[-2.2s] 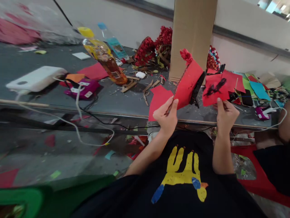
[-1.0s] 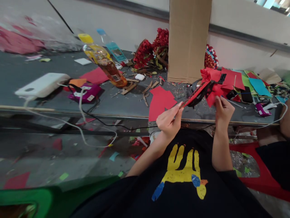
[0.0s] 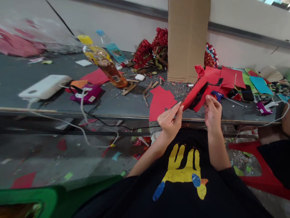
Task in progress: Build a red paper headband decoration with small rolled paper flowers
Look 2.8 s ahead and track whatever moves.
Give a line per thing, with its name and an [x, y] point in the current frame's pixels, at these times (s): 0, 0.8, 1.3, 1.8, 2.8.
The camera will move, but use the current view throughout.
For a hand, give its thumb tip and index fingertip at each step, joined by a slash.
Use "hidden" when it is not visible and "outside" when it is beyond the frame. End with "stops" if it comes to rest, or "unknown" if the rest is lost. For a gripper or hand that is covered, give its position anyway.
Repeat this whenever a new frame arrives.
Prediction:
red paper headband with black frame: [195, 92] [190, 87] [187, 86] [192, 87] [172, 85]
red paper piece with black marks: [204, 99] [198, 100] [196, 102] [203, 100] [219, 93]
left hand: [181, 107]/[182, 104] [178, 102]/[175, 99] [173, 98]/[171, 95] [178, 103]/[175, 100] [163, 95]/[163, 96]
right hand: [206, 96]/[204, 96] [198, 98]/[196, 106] [196, 100]/[195, 107] [203, 97]/[202, 103] [222, 99]/[223, 100]

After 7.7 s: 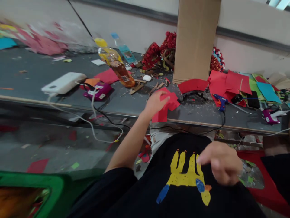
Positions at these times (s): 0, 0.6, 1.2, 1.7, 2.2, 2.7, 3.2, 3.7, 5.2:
small red paper piece for a flower: [160, 114] [161, 104] [200, 123] [196, 122] [191, 121] [192, 121] [185, 115] [191, 119] hidden
left hand: [170, 96]/[167, 94] [160, 101]/[161, 97] [194, 134]/[202, 132] [185, 120]/[189, 118] [191, 124]/[194, 121] [191, 123]/[195, 118] [186, 114]/[188, 115] [190, 118]/[192, 121] [184, 119]/[184, 122]
right hand: [209, 162]/[203, 158] [198, 135]/[196, 134] unknown

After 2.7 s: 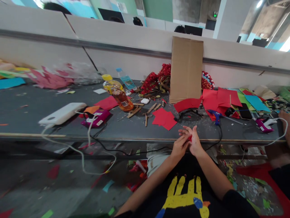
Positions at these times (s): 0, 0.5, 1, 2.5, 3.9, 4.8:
small red paper piece for a flower: [190, 139] [182, 134] [188, 137] hidden hidden [200, 124]
small red paper piece for a flower: [159, 116] [159, 116] [159, 116] [159, 116] [159, 115] [180, 128]
left hand: [189, 141]/[192, 135] [183, 133]/[185, 133] [187, 136]/[190, 139] [182, 138]/[182, 141] [168, 121]/[165, 117] [182, 135]/[186, 132]
right hand: [196, 125]/[183, 128] [185, 136]/[182, 129] [190, 136]/[184, 133] [182, 140]/[175, 133] [195, 126]/[191, 124] [184, 124]/[179, 125]

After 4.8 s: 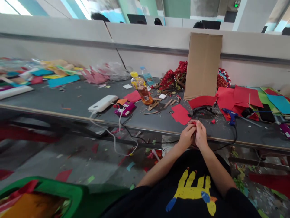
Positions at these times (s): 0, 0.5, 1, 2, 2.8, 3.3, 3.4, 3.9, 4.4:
small red paper piece for a flower: [194, 124] [202, 137] [199, 139] [203, 138] [201, 137] [204, 146] [205, 149] [207, 141] [202, 132]
left hand: [194, 131]/[199, 129] [200, 139]/[204, 139] [197, 139]/[201, 140] [203, 141]/[204, 135] [198, 137]/[203, 135] [201, 146]/[205, 144] [204, 149]/[208, 147] [205, 145]/[209, 142] [200, 134]/[202, 134]
right hand: [198, 121]/[192, 121] [212, 122]/[207, 134] [213, 125]/[209, 138] [203, 132]/[204, 131] [202, 131]/[195, 133] [203, 144]/[202, 151] [204, 145]/[204, 153] [203, 142]/[207, 149] [202, 130]/[199, 137]

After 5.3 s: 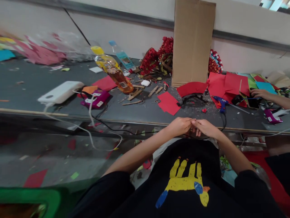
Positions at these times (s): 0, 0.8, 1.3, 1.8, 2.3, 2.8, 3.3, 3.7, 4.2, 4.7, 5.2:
small red paper piece for a flower: [193, 124] [190, 110] [191, 113] stops
white marker pen: hidden hidden hidden [209, 80] [216, 97] [201, 106] [214, 92] [190, 98] [191, 99] [199, 93] [207, 93]
left hand: [191, 123]/[195, 122] [189, 112]/[191, 107] [187, 114]/[192, 108] [187, 111]/[190, 108] [194, 110]/[195, 102] [195, 113]/[190, 114] [163, 96]/[162, 99] [178, 91]/[173, 91] stops
right hand: [190, 121]/[193, 129] [207, 97]/[209, 101] unknown

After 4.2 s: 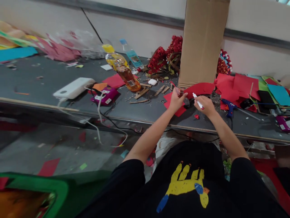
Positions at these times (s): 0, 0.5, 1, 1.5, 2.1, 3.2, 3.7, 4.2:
small red paper piece for a flower: [169, 106] [169, 106] [169, 106] [169, 106] [169, 106] [169, 106] [167, 102] [171, 100]
white marker pen: [198, 101] [207, 95] [215, 96] [227, 101] [205, 115] [242, 87] [225, 88] [225, 88]
left hand: [188, 93]/[180, 93] [187, 94]/[180, 93] [186, 94]/[180, 92] [174, 95]/[174, 91] [190, 115]/[192, 111] [173, 99]/[169, 96] [167, 100]/[167, 97] [171, 101]/[169, 100]
right hand: [196, 101]/[194, 100] [203, 97]/[200, 97] [211, 94]/[210, 95] [225, 100]/[222, 99] [206, 114]/[205, 115] [244, 87]/[243, 88] [236, 91]/[234, 89] [193, 141]/[189, 144]

